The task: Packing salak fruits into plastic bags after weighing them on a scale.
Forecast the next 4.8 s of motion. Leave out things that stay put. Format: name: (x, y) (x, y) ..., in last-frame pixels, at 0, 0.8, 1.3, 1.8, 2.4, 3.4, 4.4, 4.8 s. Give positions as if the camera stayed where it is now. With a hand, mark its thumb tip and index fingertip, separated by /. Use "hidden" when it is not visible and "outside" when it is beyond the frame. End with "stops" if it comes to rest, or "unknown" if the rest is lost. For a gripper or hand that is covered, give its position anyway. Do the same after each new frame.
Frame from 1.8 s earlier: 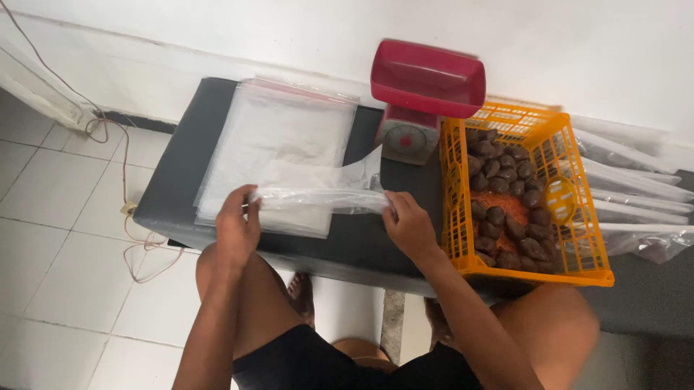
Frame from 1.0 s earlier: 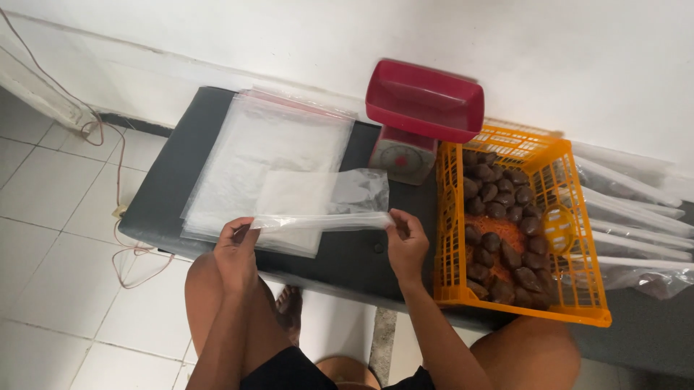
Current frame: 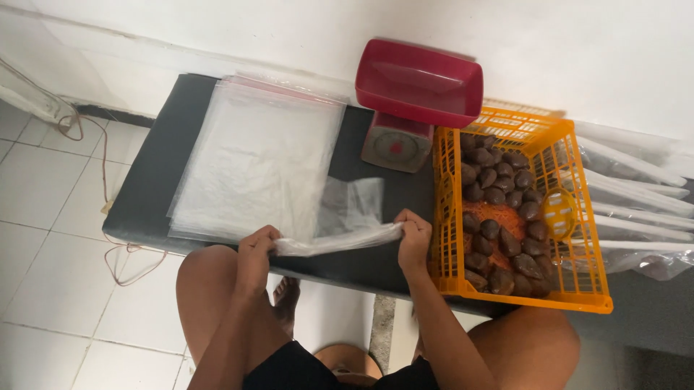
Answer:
clear plastic bag with rolled rim: (338, 223) (321, 220) (330, 221) (334, 202) (317, 227) (349, 214) (361, 217) (343, 209)
left hand: (273, 242)/(279, 248) (256, 228)/(253, 230) (262, 232)/(261, 222) (247, 228)/(243, 205) (242, 235)/(237, 222) (287, 232)/(291, 228) (331, 248)/(309, 250) (283, 238)/(273, 228)
right hand: (402, 225)/(396, 229) (381, 229)/(382, 219) (390, 227)/(395, 220) (412, 216)/(421, 198) (379, 224)/(382, 229) (388, 220)/(403, 230) (394, 215)/(408, 224) (391, 216)/(403, 224)

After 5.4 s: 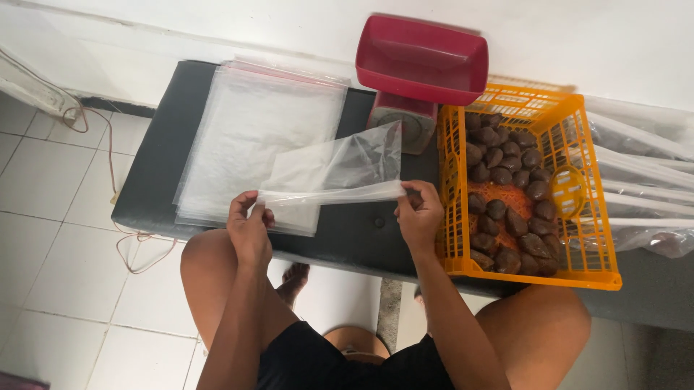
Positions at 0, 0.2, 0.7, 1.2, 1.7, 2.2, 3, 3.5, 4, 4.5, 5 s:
clear plastic bag with rolled rim: (334, 175) (337, 177) (352, 205) (336, 183) (342, 182) (327, 190) (332, 195) (348, 215) (335, 197) (332, 207) (338, 200)
left hand: (262, 206)/(257, 196) (271, 207)/(267, 196) (278, 219)/(282, 227) (261, 202)/(259, 191) (264, 205)/(257, 204) (263, 207)/(266, 198) (269, 213)/(264, 199) (274, 223)/(278, 228) (274, 213)/(269, 204) (270, 210)/(265, 203) (272, 212)/(262, 206)
right hand: (402, 192)/(402, 186) (398, 192)/(401, 181) (421, 200)/(419, 210) (411, 194)/(406, 176) (414, 191)/(419, 199) (387, 197)/(395, 189) (401, 195)/(397, 187) (421, 205)/(419, 212) (388, 205)/(399, 190) (386, 212)/(393, 193) (411, 211)/(411, 191)

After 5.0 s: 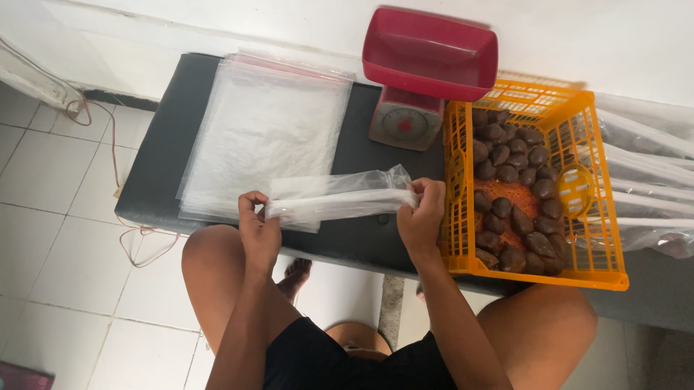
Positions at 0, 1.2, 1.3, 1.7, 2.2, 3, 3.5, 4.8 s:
clear plastic bag with rolled rim: (340, 197) (344, 204) (343, 202) (325, 210) (345, 211) (361, 210) (358, 220) (381, 210)
left hand: (273, 210)/(263, 203) (279, 212)/(267, 205) (279, 216)/(269, 204) (261, 202)/(259, 199) (292, 221)/(277, 207) (347, 227)/(353, 218) (341, 238)/(345, 230) (357, 221)/(359, 213)
right hand: (414, 208)/(414, 188) (410, 204)/(412, 196) (406, 211)/(408, 195) (385, 218)/(385, 189) (402, 209)/(398, 188) (406, 216)/(412, 194) (373, 247)/(372, 230) (395, 236)/(394, 208)

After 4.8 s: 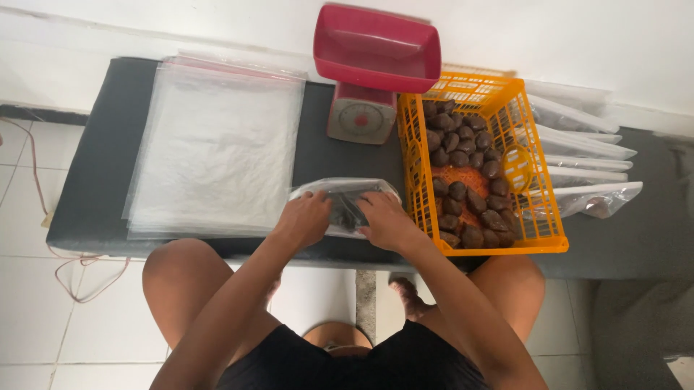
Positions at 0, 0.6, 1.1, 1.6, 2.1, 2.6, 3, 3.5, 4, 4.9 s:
brown salak fruit: hidden hidden hidden (441, 184) (412, 127) (374, 49) (363, 57) stops
brown salak fruit: hidden hidden hidden hidden hidden hidden hidden hidden (455, 191) (412, 48)
left hand: (323, 219)/(324, 211) (306, 189)/(309, 186) (308, 190)/(312, 188) (294, 180)/(298, 178) (296, 183)/(299, 181) (289, 173)/(293, 170) (281, 170)/(286, 169) (288, 179)/(292, 171) (401, 185)/(408, 178) (413, 63)/(410, 39)
right hand: (361, 229)/(358, 203) (434, 199)/(432, 172) (448, 145)/(446, 134) (449, 184)/(448, 175) (461, 137)/(483, 107) (371, 58)/(371, 39) (411, 40)/(408, 30) (484, 166)/(483, 167) (451, 198)/(453, 182) (467, 174)/(465, 168)

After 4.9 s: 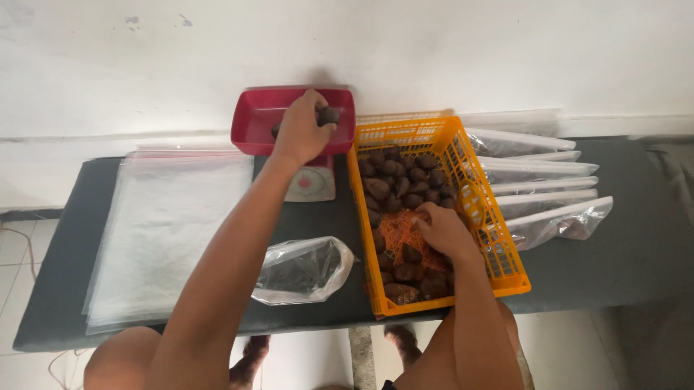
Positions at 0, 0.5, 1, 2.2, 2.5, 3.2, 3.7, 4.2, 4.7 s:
brown salak fruit: (327, 115) (314, 114) (300, 113) stops
brown salak fruit: hidden (411, 248) (423, 218) (305, 115) (306, 119) (309, 128) stops
brown salak fruit: hidden hidden hidden hidden hidden (431, 236) (427, 214) (405, 195) (330, 96)
left hand: (333, 128)/(325, 107) (318, 101)/(324, 95) (410, 218)/(414, 199) (311, 125)/(310, 110) (308, 114)/(311, 112) (399, 226)/(395, 223) (402, 229)/(397, 215) (404, 205)/(401, 188) (340, 104)/(328, 89)
right hand: (417, 220)/(417, 213) (406, 257)/(407, 238) (414, 229)/(414, 210) (421, 201)/(421, 198) (420, 200)/(420, 198) (431, 251)/(428, 225) (413, 225)/(417, 206) (438, 188)/(432, 193) (428, 192)/(426, 199)

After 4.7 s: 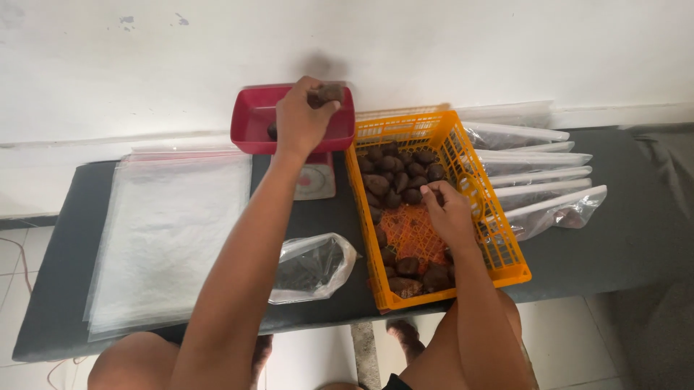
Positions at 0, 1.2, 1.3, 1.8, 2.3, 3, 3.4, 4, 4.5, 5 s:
brown salak fruit: (326, 94) (320, 111) (320, 111) (320, 111) (320, 111) (320, 111) (320, 111) (320, 111) (320, 111) hidden
brown salak fruit: hidden (430, 233) (415, 229) (405, 227) (410, 219) (363, 142) (325, 123) stops
left hand: (336, 102)/(325, 88) (403, 226)/(392, 224) (403, 228)/(394, 222) (400, 226)/(393, 221) (396, 226)/(390, 222) (365, 154)/(353, 137) (318, 113)/(304, 115) (219, 227)/(217, 218) (221, 246)/(225, 238) (209, 240)/(214, 233)
right hand: (426, 188)/(424, 195) (442, 240)/(445, 230) (435, 247)/(440, 245) (420, 245)/(417, 222) (406, 232)/(411, 214) (415, 195)/(413, 198) (408, 200)/(409, 206) (418, 195)/(423, 206) (305, 139)/(310, 144) (276, 128)/(282, 126)

